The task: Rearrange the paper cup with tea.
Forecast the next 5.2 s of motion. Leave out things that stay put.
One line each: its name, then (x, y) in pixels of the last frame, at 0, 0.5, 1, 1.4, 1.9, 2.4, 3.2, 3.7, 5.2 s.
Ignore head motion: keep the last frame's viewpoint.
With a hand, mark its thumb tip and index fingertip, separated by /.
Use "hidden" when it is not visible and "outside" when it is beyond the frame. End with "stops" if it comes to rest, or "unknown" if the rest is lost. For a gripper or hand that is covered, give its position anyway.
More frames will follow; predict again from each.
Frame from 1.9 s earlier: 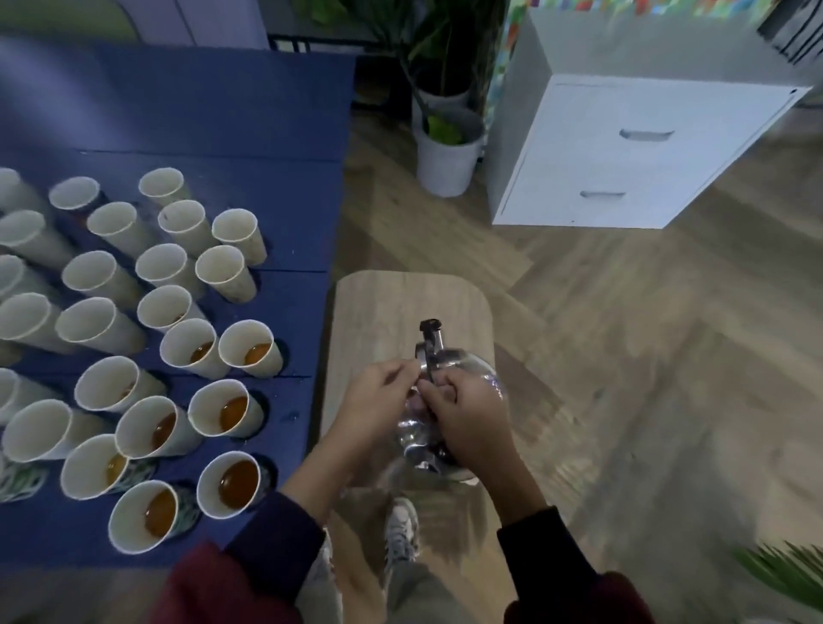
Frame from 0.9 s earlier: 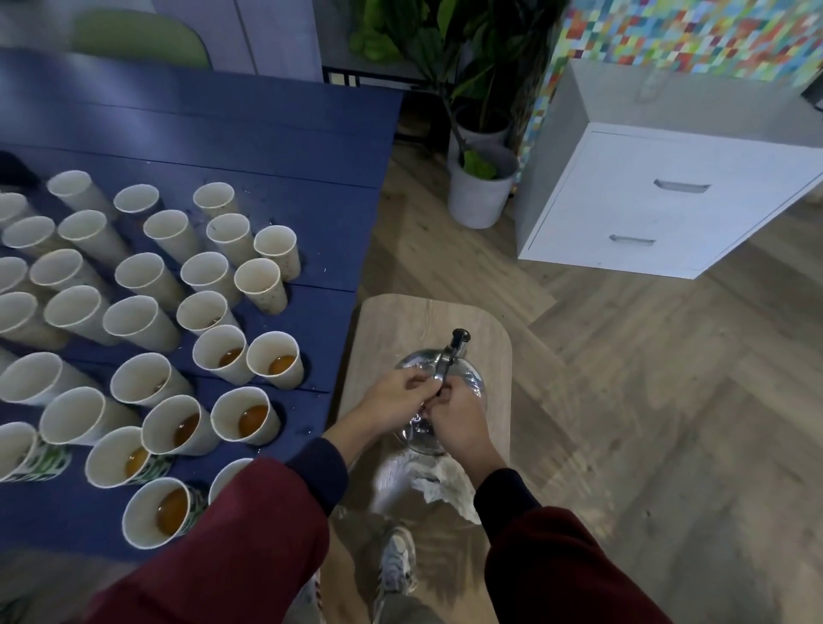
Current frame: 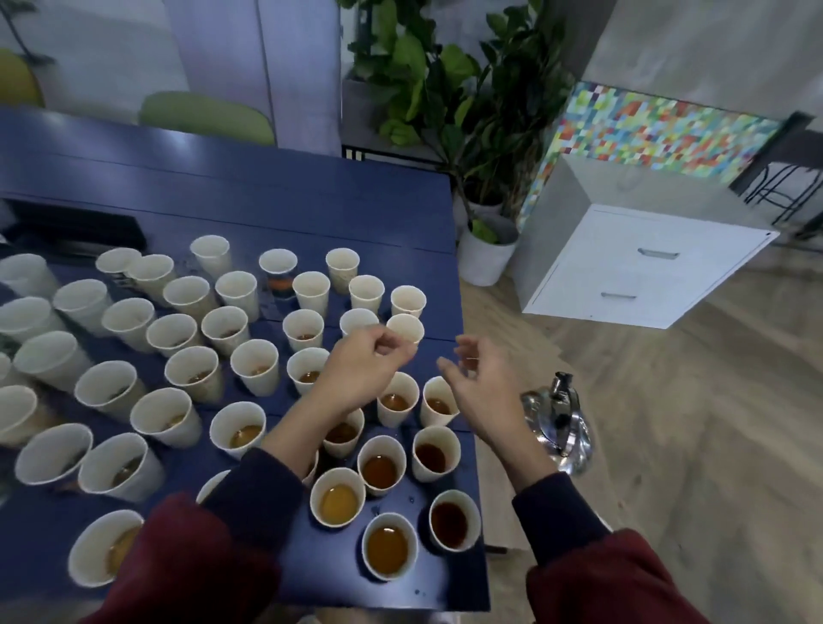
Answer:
paper cup with tea: (408, 304) (408, 304) (408, 304) (413, 298) (431, 251) stops
paper cup with tea: (366, 293) (366, 293) (366, 293) (366, 293) (366, 293) (379, 285) (402, 270) (440, 284) (436, 282)
paper cup with tea: (405, 332) (405, 332) (405, 332) (405, 332) (405, 332) (405, 332) (405, 332) (410, 327) (422, 297)
left hand: (415, 342)/(408, 344) (403, 330)/(400, 333) (413, 291)/(399, 277) (419, 306)/(408, 281) (438, 258)/(423, 239) (394, 275)/(375, 261) (414, 273)/(399, 251) (436, 320)/(414, 286) (438, 293)/(420, 269)
right hand: (439, 358)/(455, 339) (425, 341)/(433, 326) (425, 304)/(433, 294) (422, 315)/(426, 300) (410, 269)/(425, 253) (423, 264)/(441, 254) (405, 299)/(427, 269) (423, 292)/(438, 281) (402, 322)/(416, 290)

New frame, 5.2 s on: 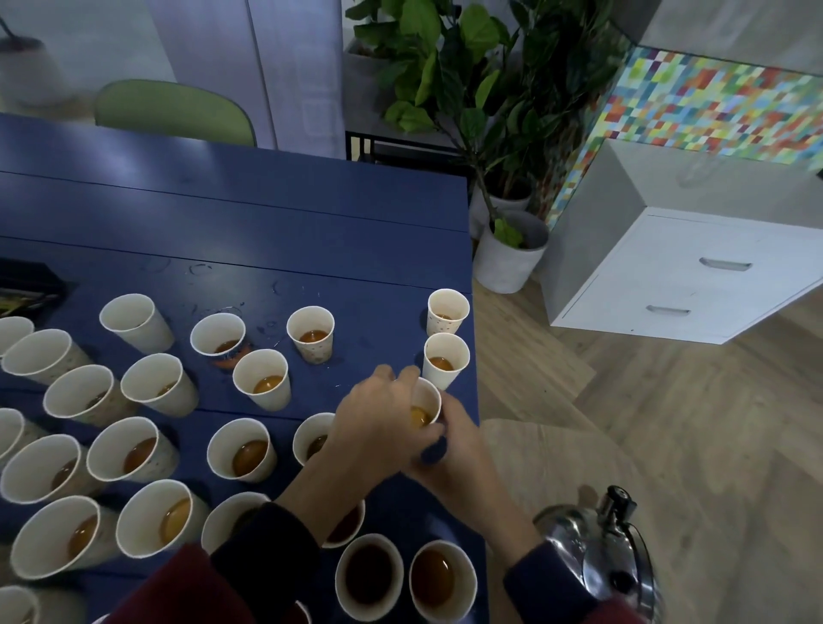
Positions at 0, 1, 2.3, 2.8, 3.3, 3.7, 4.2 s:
paper cup with tea: (422, 404) (443, 418) stops
paper cup with tea: (315, 440) (336, 432) (517, 528) (489, 498) (450, 494) (441, 493) (441, 493)
paper cup with tea: (442, 580) (442, 580) (456, 568) (465, 563) (411, 518) (409, 525) outside
left hand: (444, 414)/(419, 364) (358, 441)/(336, 399) (462, 622)/(461, 528) (472, 585)/(464, 527) (431, 539)/(405, 482) (425, 551)/(397, 492) outside/(486, 585)
right hand: (390, 452)/(414, 395) (423, 451)/(445, 410) (478, 547)/(510, 515) (459, 519)/(480, 496) (418, 519)/(440, 487) (459, 555)/(490, 491) outside

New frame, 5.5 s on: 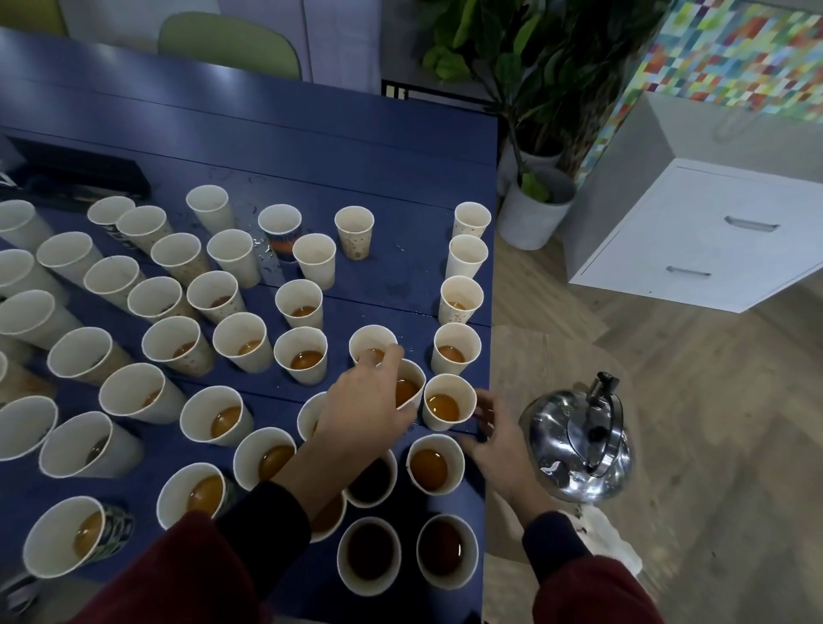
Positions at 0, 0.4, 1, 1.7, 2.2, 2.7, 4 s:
paper cup with tea: (405, 385) (430, 430) (517, 615) (585, 563) (560, 559) (573, 583) (408, 207)
paper cup with tea: (435, 464) (435, 464) (439, 470) (454, 473) (445, 485) (445, 485) hidden
green-patterned paper cup with tea: (446, 551) (446, 551) (446, 551) (446, 551) (446, 551) (468, 552) (352, 258)
left hand: (417, 391)/(402, 342) (455, 427)/(444, 365) (453, 487)/(423, 437) (479, 495)/(444, 438) (482, 563)/(438, 499) (481, 596)/(486, 534) (360, 255)/(349, 225)
right hand: (446, 438)/(467, 397) (418, 475)/(464, 401) (464, 565)/(519, 527) (520, 552)/(567, 504) (506, 555)/(555, 497) (516, 572)/(574, 511) (405, 213)/(429, 197)

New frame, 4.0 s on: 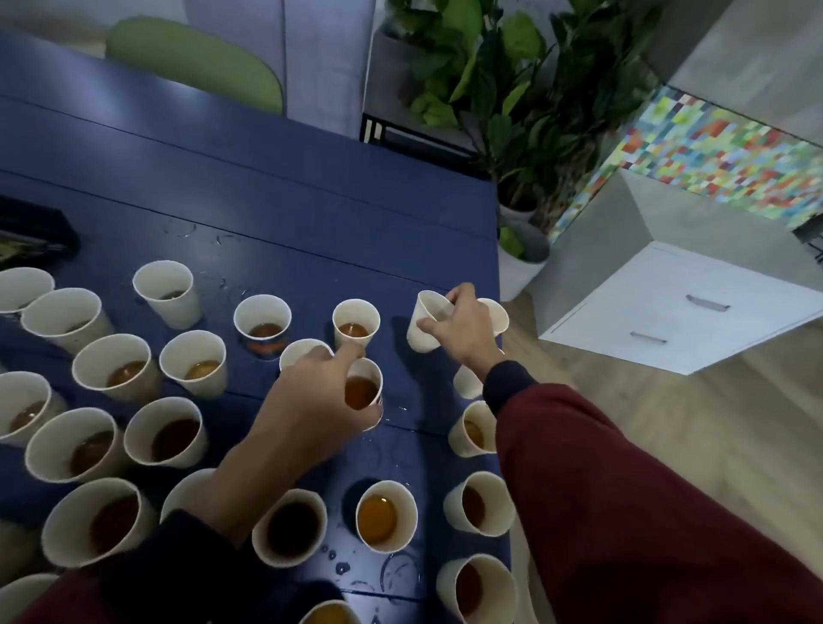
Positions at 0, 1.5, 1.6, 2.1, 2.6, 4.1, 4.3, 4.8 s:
green-patterned paper cup with tea: (361, 389) (401, 379) (409, 384) (418, 372) (425, 357) (436, 360) stops
paper cup with tea: (386, 516) (386, 516) (386, 516) (386, 516) (393, 515) (408, 454) (415, 435) (423, 410)
left hand: (379, 401)/(364, 356) (422, 389)/(395, 346) (433, 398)/(402, 342) (400, 414)/(387, 385) (396, 542)/(414, 463) (427, 473)/(411, 407) (413, 441)/(393, 384) (367, 347)/(346, 317)
right hand: (421, 322)/(450, 306) (381, 416)/(397, 335) (387, 414)/(406, 340) (400, 388)/(423, 352) (411, 368)/(439, 341) (377, 489)/(410, 406) (392, 451)/(421, 417) (409, 415)/(439, 397)

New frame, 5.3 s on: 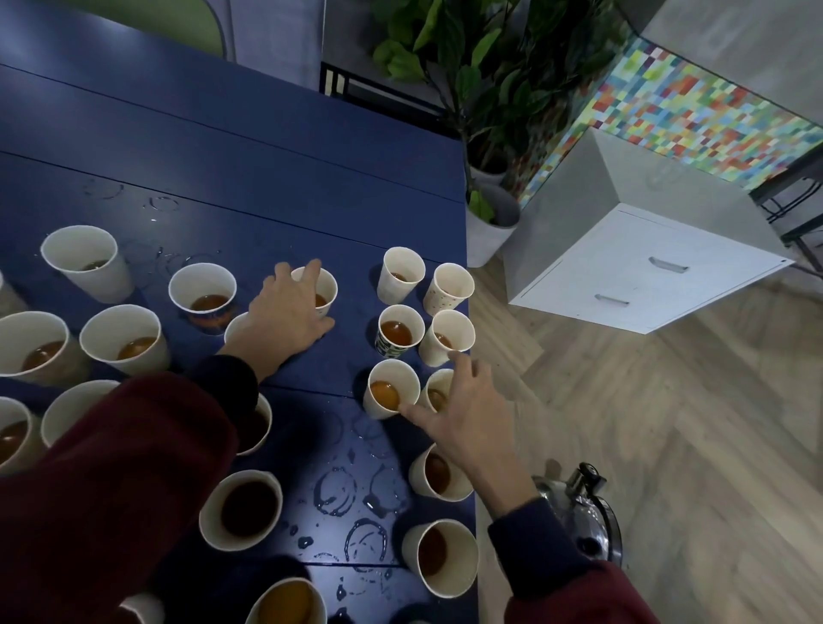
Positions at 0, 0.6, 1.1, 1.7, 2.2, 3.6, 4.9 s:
paper cup with tea: (440, 473) (440, 473) (440, 473) (440, 473) (454, 502) (449, 466) (449, 466)
paper cup with tea: (441, 556) (441, 556) (441, 556) (441, 556) (441, 556) (454, 560) (454, 568)
paper cup with tea: (316, 289) (325, 284) (330, 308) (372, 443) (392, 463) (381, 464) (381, 464)
left hand: (332, 323)/(314, 265) (333, 306)/(322, 265) (339, 330)/(335, 274) (380, 475)/(384, 416) (404, 490)/(403, 421) (431, 550)/(418, 545) (373, 604)/(358, 591)
right hand: (402, 406)/(446, 355) (425, 408)/(461, 380) (373, 401)/(392, 354) (433, 430)/(467, 392) (414, 486)/(453, 436) (480, 551)/(474, 572) outside/(491, 620)

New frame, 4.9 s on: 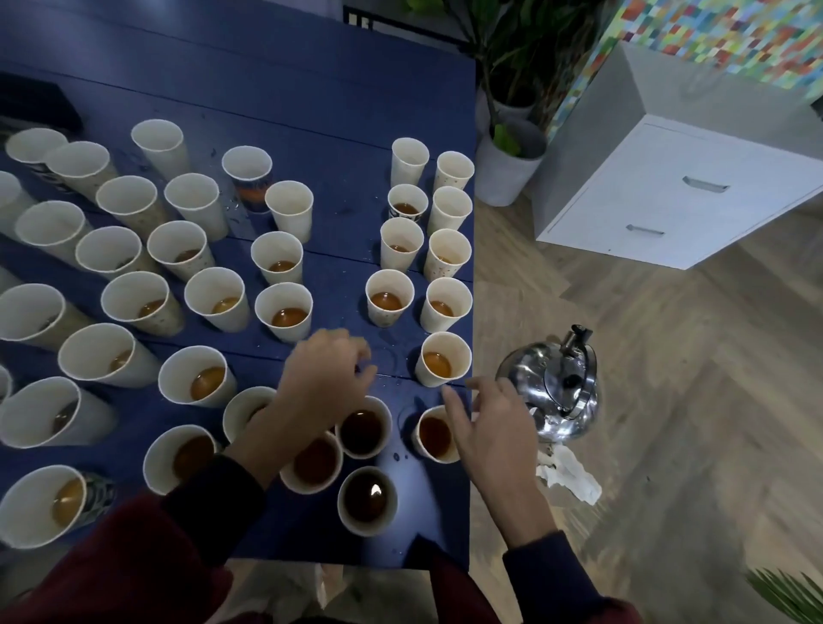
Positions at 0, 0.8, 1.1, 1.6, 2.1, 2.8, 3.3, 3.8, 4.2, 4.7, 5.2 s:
paper cup with tea: (363, 427) (361, 419) (360, 412) (375, 350) (371, 351) (368, 355) (375, 350) stops
paper cup with tea: (249, 413) (317, 379) (305, 373) (304, 371) (305, 369) (301, 370) (333, 387) (361, 418) (358, 419) (360, 430) (360, 430)
left hand: (374, 359)/(364, 357) (326, 402)/(344, 345) (318, 389)/(321, 343) (314, 386)/(316, 340) (315, 385)/(315, 341) (312, 384)/(313, 333) (354, 400)/(347, 341) (336, 436)/(343, 391) (324, 487)/(316, 419) (333, 496)/(312, 432) (333, 494)/(307, 423)
right hand: (446, 387)/(465, 384) (341, 457)/(347, 386) (336, 437)/(355, 386) (353, 358)/(381, 322) (349, 361)/(374, 319) (344, 368)/(383, 317) (291, 422)/(347, 357) (338, 436)/(374, 401) (331, 441)/(370, 401) (362, 488)/(399, 421) (345, 531)/(372, 474)

